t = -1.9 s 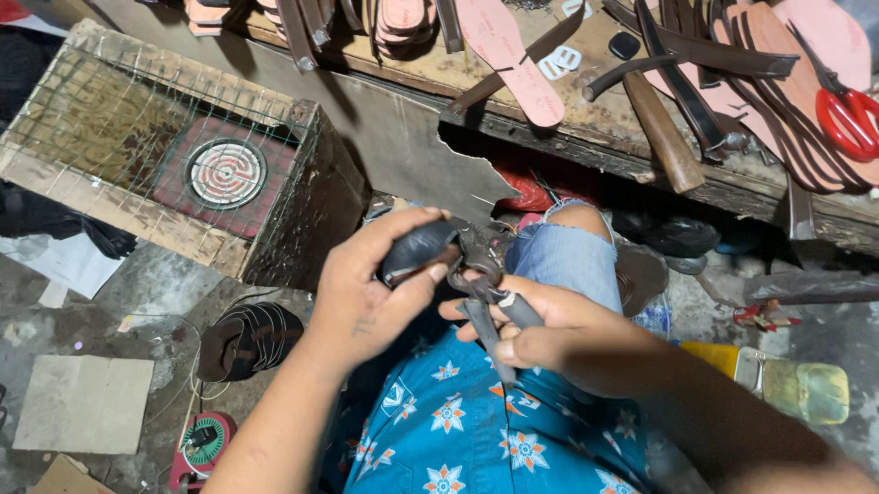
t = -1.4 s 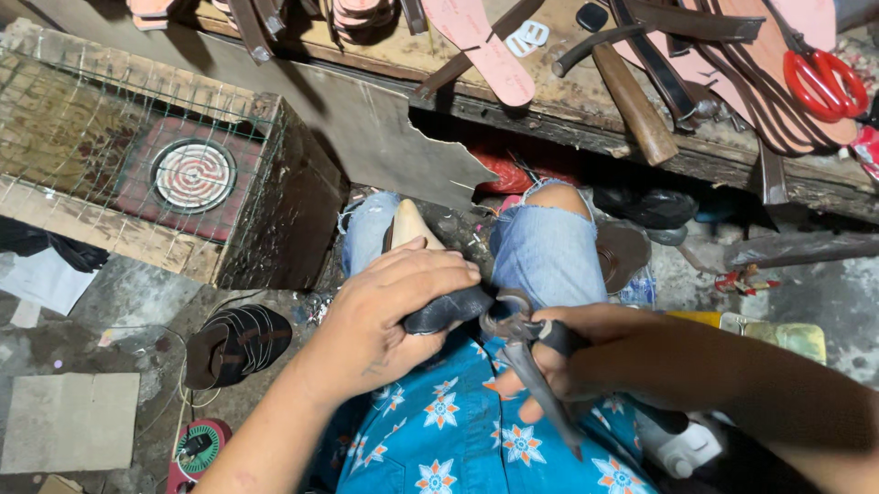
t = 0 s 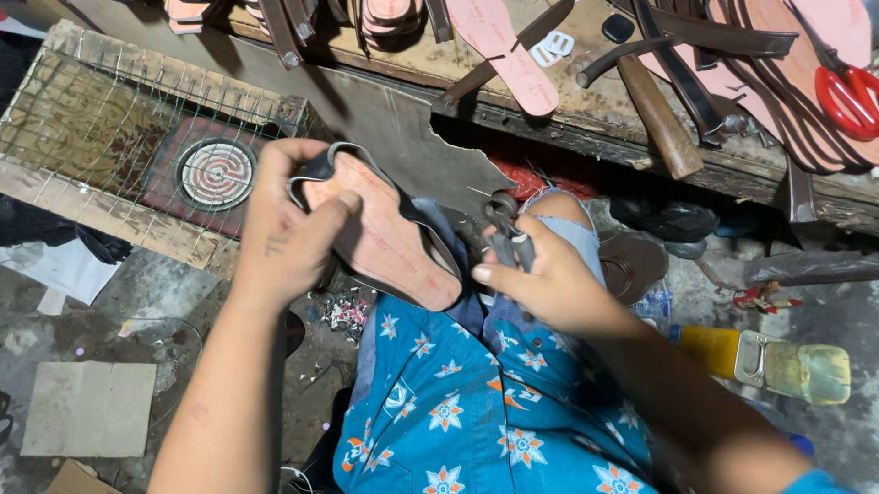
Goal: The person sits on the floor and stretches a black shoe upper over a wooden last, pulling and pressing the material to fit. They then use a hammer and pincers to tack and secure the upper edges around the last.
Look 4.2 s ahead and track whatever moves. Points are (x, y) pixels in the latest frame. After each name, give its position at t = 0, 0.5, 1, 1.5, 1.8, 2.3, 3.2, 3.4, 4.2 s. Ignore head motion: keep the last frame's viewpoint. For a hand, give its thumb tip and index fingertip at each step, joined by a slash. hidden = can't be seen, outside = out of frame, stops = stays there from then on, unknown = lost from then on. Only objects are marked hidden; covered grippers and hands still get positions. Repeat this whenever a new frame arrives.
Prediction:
black shoe upper on wooden last: (379, 231) (499, 217) (520, 261) (525, 279) (521, 278) (541, 240) (553, 231) (554, 232) (494, 206)
metal pincers with grey handles: (511, 244) (579, 229) (602, 293) (610, 319) (604, 317) (578, 255) (597, 265) stops
left hand: (353, 199)/(328, 149) (490, 240)/(478, 183) (564, 278)/(570, 229) (577, 307)/(595, 257) (574, 307)/(586, 251) (552, 238)/(559, 198) (556, 237)/(551, 205) (558, 252)/(549, 215) (492, 232)/(483, 168)
right hand: (480, 273)/(484, 243) (540, 237)/(559, 205) (592, 307)/(595, 269) (603, 340)/(614, 302) (596, 326)/(611, 311) (572, 264)/(588, 248) (597, 292)/(608, 255) (593, 275)/(616, 251) (568, 279)/(567, 256)

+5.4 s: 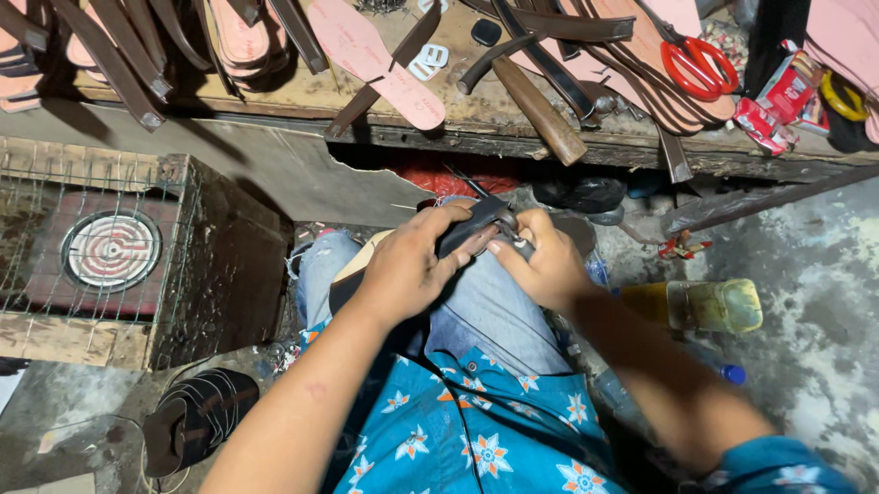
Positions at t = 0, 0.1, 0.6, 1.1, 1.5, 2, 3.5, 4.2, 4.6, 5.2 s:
black shoe upper on wooden last: (423, 255) (423, 254) (416, 269) (413, 270) (413, 263) (409, 275) (419, 269) stops
metal pincers with grey handles: (519, 243) (519, 241) (513, 262) (502, 268) (504, 254) (501, 266) (505, 276) (514, 265) (512, 258) (520, 259)
left hand: (467, 257)/(466, 212) (469, 247)/(463, 212) (472, 262)/(473, 229) (474, 261)/(471, 219) (480, 251)/(471, 215) (470, 264)/(473, 231) (480, 252)/(478, 225) (481, 255)/(476, 224) (486, 240)/(478, 227) (492, 247)/(482, 230)
right hand: (495, 249)/(514, 228) (493, 247)/(504, 235) (505, 278)/(510, 233) (491, 271)/(500, 255) (507, 263)/(505, 240) (504, 274)/(512, 260) (506, 298)/(515, 279) (508, 274)/(513, 260) (517, 281)/(517, 260) (521, 273)/(521, 255)

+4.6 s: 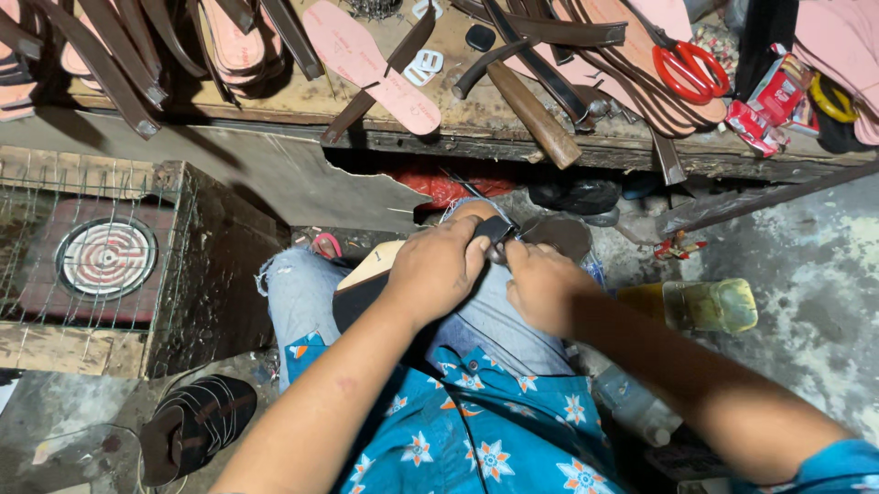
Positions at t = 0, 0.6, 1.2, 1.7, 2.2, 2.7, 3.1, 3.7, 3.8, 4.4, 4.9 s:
metal pincers with grey handles: (510, 261) (519, 261) (527, 261) (530, 257) (535, 264) (535, 265) hidden hidden hidden hidden (535, 261)
left hand: (483, 243)/(476, 231) (489, 251)/(479, 234) (493, 254)/(481, 241) (496, 255)/(483, 242) (501, 259)/(487, 244) (503, 259)/(487, 248) (504, 255)/(489, 244) (504, 251)/(494, 239) (503, 250)/(490, 242) (498, 248)/(493, 238) (500, 258)/(494, 239)
right hand: (514, 284)/(514, 263) (519, 276)/(519, 258) (520, 275)/(526, 263) (526, 273)/(534, 260) (532, 274)/(535, 260) (530, 277)/(530, 262) (527, 274)/(527, 266) (519, 278)/(523, 268) (518, 273)/(522, 262) (511, 276)/(518, 270) (510, 282)/(518, 269)

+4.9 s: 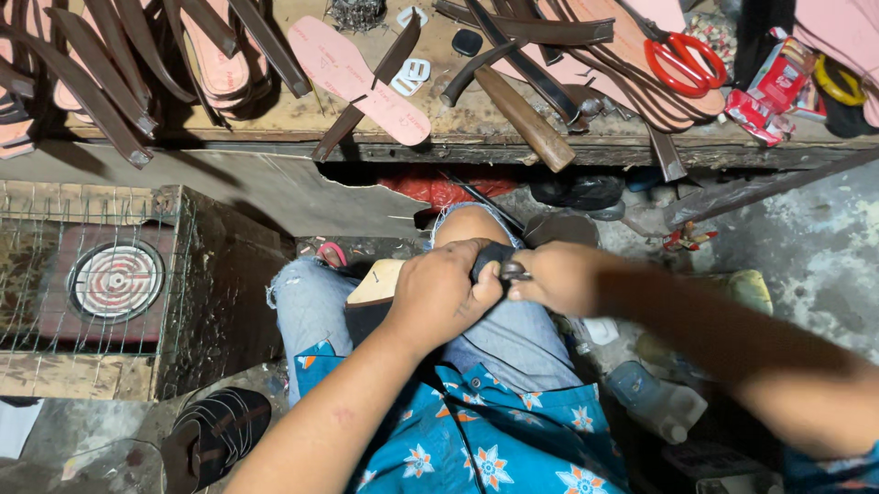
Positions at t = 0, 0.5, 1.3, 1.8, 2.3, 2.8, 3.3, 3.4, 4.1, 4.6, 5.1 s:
black shoe upper on wooden last: (423, 290) (425, 287) (425, 278) (425, 278) (428, 275) (435, 304) stops
metal pincers with grey handles: (527, 274) (528, 274) (504, 299) (518, 352) stops
hammer with wooden handle: (515, 110) (515, 110) (515, 110) (515, 110) (504, 94) (547, 246) (556, 236) (569, 232) (509, 281) (505, 264) (522, 307)
left hand: (495, 269)/(489, 249) (492, 266)/(483, 251) (492, 251)/(481, 249) (489, 265)/(479, 249) (474, 254)/(480, 215) (427, 205)/(478, 238) (429, 203)/(477, 244) (436, 205)/(477, 246) (448, 219)/(474, 249) (436, 209)/(474, 243) (427, 202)/(473, 235)
right hand: (509, 291)/(517, 277) (509, 298)/(514, 275) (478, 327)/(494, 326) (526, 220)/(542, 205) (517, 133)/(531, 97) (537, 296)/(541, 256) (544, 276)/(557, 252) (543, 270)/(560, 245) (506, 289)/(513, 270) (520, 298)/(533, 269) (510, 315)/(514, 289)

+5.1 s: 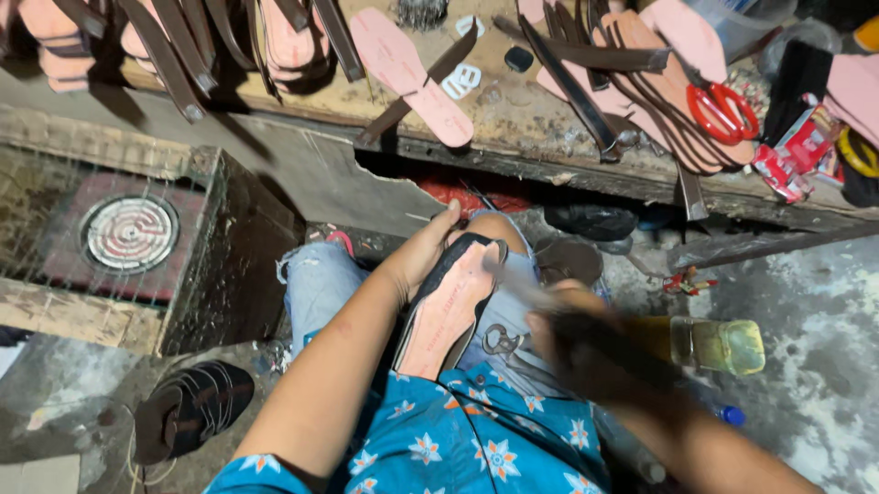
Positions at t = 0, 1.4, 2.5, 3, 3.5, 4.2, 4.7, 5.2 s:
black shoe upper on wooden last: (446, 306) (329, 293) (364, 312) (343, 266) (368, 264) (345, 258) (355, 272) (357, 267)
metal pincers with grey handles: (522, 354) (516, 348) (446, 340) (385, 266) (417, 265) (399, 254) (400, 259) (396, 267)
hammer with wooden handle: (556, 313) (538, 148) stops
left hand: (458, 205)/(496, 244) (346, 282)/(331, 238) (411, 345)/(398, 288) (335, 271)/(330, 214) (378, 269)/(372, 207) (359, 256)/(340, 197) (355, 249)/(354, 219) (357, 241)/(363, 208)
right hand: (527, 324)/(534, 300) (507, 365)/(516, 347) (439, 366)/(445, 340) (374, 282)/(368, 257) (436, 287)/(419, 218) (394, 258)/(400, 231) (450, 286)/(431, 228) (445, 266)/(411, 200)

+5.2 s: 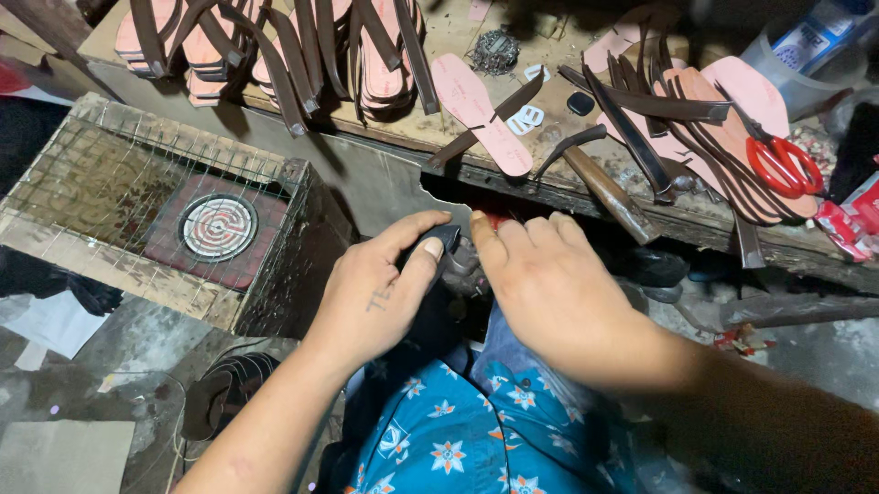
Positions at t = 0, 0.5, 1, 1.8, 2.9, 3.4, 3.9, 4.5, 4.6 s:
black shoe upper on wooden last: (431, 272) (447, 277) (425, 273) (411, 264) (446, 270) (419, 258) (417, 277) (432, 276) (438, 278)
metal pincers with grey handles: (474, 270) (505, 280) (466, 278) (446, 256) (492, 269) (448, 256) (454, 299) (477, 282) (483, 282)
left hand: (436, 248)/(441, 222) (471, 266)/(475, 242) (434, 256)/(434, 230) (409, 244)/(411, 216) (459, 267)/(444, 226) (414, 244)/(414, 211) (421, 258)/(427, 235) (442, 279)/(429, 244) (447, 283)/(434, 247)
right hand: (508, 280)/(484, 219) (540, 312)/(535, 285) (486, 299)/(475, 268) (457, 267)/(451, 232) (518, 286)/(516, 265) (452, 272)/(455, 240) (447, 337)/(457, 309) (499, 295)/(497, 277) (503, 302)/(509, 284)

